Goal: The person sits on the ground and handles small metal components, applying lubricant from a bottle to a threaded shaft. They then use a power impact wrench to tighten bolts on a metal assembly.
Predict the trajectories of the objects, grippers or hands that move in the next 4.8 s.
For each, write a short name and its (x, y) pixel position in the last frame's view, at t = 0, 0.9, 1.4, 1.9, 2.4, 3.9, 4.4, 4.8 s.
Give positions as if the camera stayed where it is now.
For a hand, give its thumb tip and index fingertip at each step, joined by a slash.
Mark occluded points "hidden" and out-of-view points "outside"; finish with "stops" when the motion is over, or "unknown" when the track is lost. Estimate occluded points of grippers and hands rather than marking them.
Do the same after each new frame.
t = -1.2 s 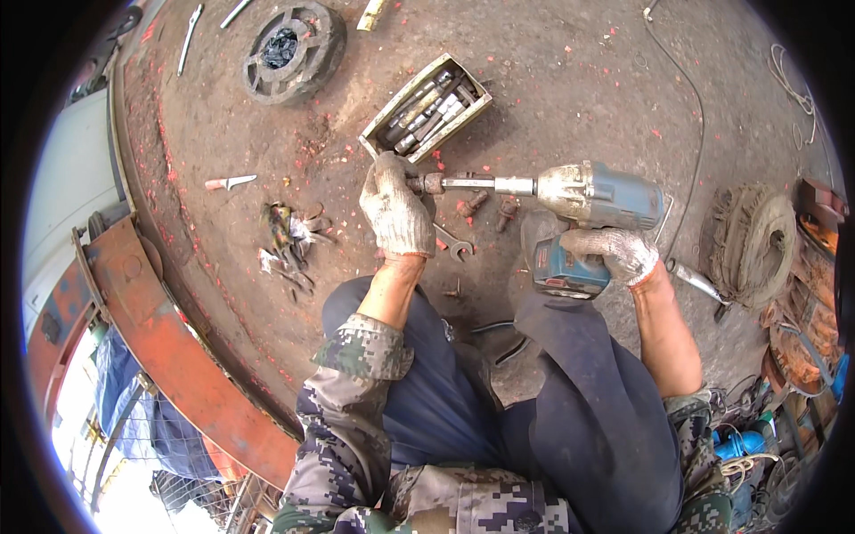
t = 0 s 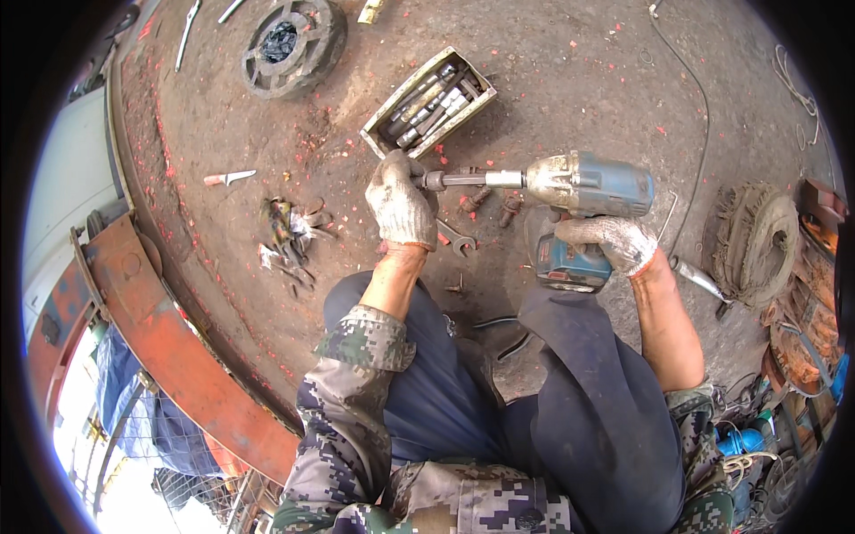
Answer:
blue and silver cordless impact wrench: (588, 190) (590, 189) (594, 191) (608, 197) (590, 204) (560, 211) stops
rusty threaded bolt with nut: (426, 180) (422, 178) (406, 153) (477, 180) (422, 175) (415, 169) stops
left hand: (397, 159)/(413, 172) (411, 153)/(414, 167) (356, 154)/(397, 127) (471, 178)/(445, 137) (392, 130)/(396, 159) (388, 125)/(384, 153) stops
right hand: (564, 232)/(556, 201) (564, 234)/(559, 208) (569, 238)/(561, 212) (588, 218)/(579, 217) (562, 224)/(551, 235) (531, 235)/(521, 223) (525, 249)/(520, 223) (525, 250)/(520, 220)

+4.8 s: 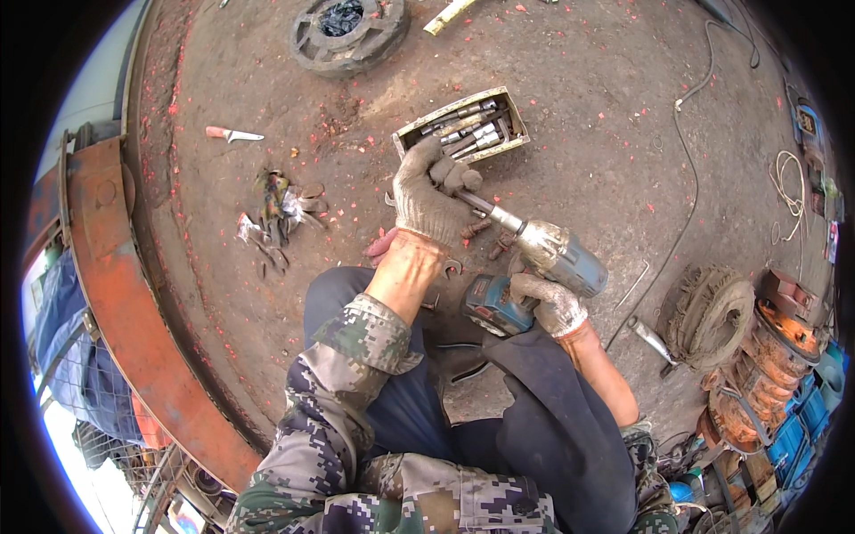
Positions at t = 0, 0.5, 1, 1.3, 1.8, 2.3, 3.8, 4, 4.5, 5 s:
blue and silver cordless impact wrench: (554, 258) (570, 259) (579, 266) (575, 267) (572, 263) (567, 257) (565, 252) (571, 250) (602, 243) (624, 249)
rusty threaded bolt with nut: (446, 186) (475, 175) (494, 186) (496, 193) (483, 189) (467, 169) (461, 176) (462, 173) (495, 166) (524, 181)
left hand: (433, 135)/(425, 161) (451, 150)/(470, 137) (511, 164)/(499, 159) (506, 152)/(489, 167) (488, 148)/(472, 165) (440, 130)/(466, 153) (447, 132)/(454, 155) (440, 126)/(454, 150) (436, 116)/(486, 142) (476, 127)/(513, 155)
right hand: (515, 284)/(516, 257) (532, 278)/(529, 269) (536, 283)/(541, 283) (537, 286)/(542, 285) (533, 281)/(532, 282) (531, 278)/(528, 264) (530, 276)/(527, 270) (534, 275)/(531, 270) (568, 269)/(567, 260) (597, 276)/(592, 257)

